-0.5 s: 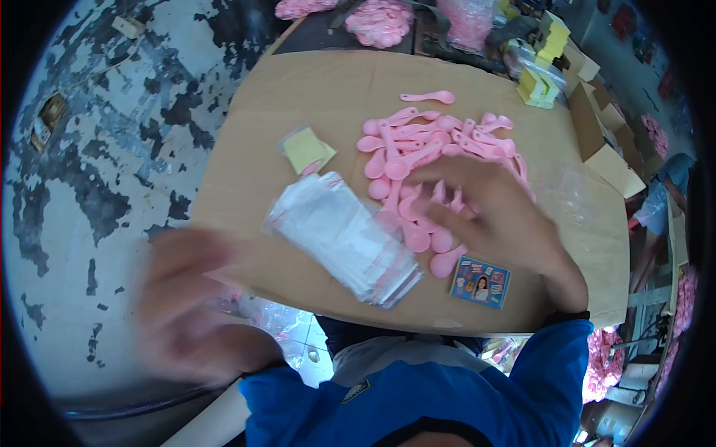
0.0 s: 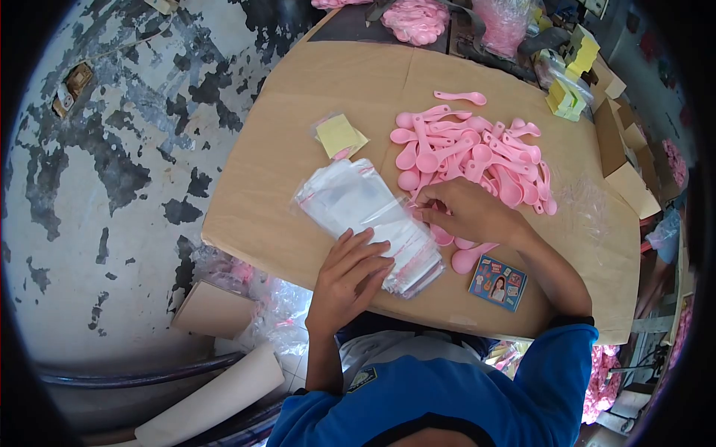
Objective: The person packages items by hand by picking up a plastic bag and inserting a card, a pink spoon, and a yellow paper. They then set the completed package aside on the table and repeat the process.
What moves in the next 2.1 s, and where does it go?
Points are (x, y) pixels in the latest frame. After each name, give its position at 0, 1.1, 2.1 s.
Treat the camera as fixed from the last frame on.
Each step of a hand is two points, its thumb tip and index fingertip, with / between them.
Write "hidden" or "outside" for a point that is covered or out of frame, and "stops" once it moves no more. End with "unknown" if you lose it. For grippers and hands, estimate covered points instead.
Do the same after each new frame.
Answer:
clear plastic bag: (369, 223) (449, 240) (463, 230)
blue picture card: (498, 283) (501, 281) (519, 237)
left hand: (383, 273)/(386, 260) (455, 235)/(455, 209) (469, 225)/(464, 204)
right hand: (422, 216)/(423, 210) (510, 285)/(516, 267) (534, 242)/(528, 238)

